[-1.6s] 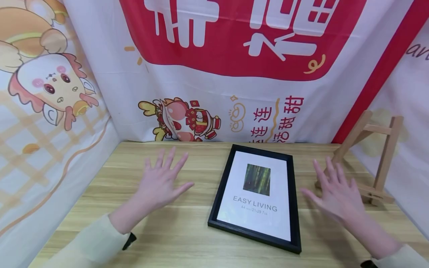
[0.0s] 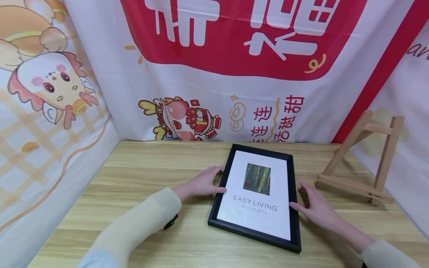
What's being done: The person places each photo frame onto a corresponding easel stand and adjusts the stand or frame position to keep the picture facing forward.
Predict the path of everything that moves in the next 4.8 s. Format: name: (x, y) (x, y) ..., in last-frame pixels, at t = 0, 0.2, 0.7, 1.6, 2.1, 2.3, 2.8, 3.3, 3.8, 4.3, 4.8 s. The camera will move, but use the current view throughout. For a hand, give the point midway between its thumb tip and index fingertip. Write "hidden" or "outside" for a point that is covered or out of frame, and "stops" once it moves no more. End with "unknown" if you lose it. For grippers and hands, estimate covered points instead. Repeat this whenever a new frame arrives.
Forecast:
black photo frame with forest print: (256, 194) (256, 194) (256, 194) (257, 183) (263, 167) (265, 161) (282, 144) (310, 129) (338, 121) (356, 126) (369, 127)
left hand: (222, 177) (222, 178) (222, 179) (221, 172) (223, 159) (224, 155) (236, 143) (256, 129) (277, 126) (293, 131) (308, 135)
right hand: (291, 191) (289, 192) (287, 193) (291, 183) (298, 168) (301, 163) (317, 152) (345, 143) (373, 141) (394, 142) (415, 145)

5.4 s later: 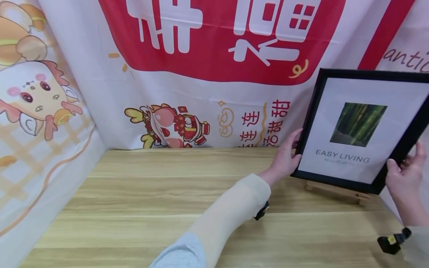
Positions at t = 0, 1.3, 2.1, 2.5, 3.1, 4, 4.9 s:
black photo frame with forest print: (357, 132) (367, 135) (368, 134) (368, 135) (358, 134) (327, 131) (296, 130)
small wooden easel stand: (338, 191) (338, 191) (338, 191) (342, 189) (333, 189) (309, 188) (280, 186)
left hand: (298, 142) (304, 157) (305, 164) (304, 165) (298, 166) (273, 165) (247, 164)
right hand: (398, 150) (409, 151) (395, 177) (383, 184) (375, 183) (344, 178) (315, 176)

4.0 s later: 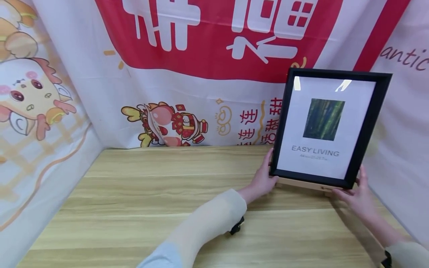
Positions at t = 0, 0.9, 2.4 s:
black photo frame with forest print: (325, 129) (294, 128) (240, 126)
small wooden easel stand: (308, 185) (279, 183) (236, 181)
left hand: (272, 162) (245, 162) (200, 163)
right hand: (341, 175) (313, 173) (266, 166)

